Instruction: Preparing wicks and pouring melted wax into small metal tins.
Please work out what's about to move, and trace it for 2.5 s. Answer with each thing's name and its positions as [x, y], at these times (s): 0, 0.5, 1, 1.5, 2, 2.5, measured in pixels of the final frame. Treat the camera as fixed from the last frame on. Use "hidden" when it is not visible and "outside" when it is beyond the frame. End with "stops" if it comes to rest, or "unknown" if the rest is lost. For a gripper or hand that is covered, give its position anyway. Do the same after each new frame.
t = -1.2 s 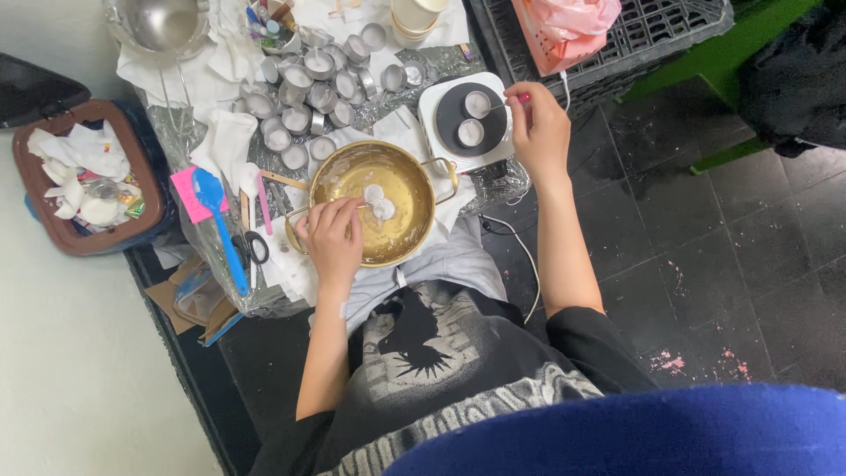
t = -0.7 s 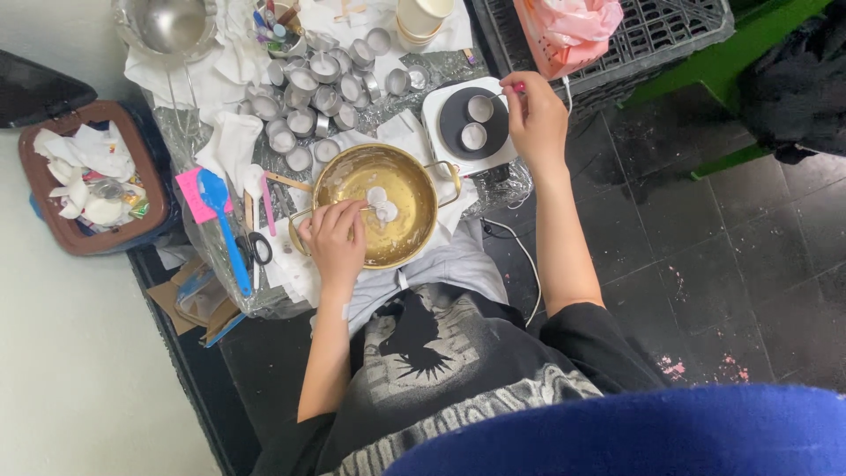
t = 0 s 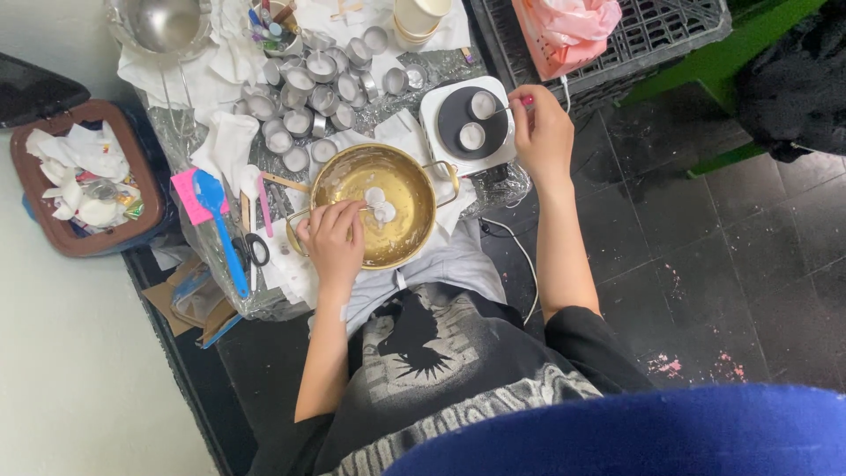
pink-handled metal pick: [512, 107] [511, 100] [503, 101] [509, 90] [511, 104] [514, 114]

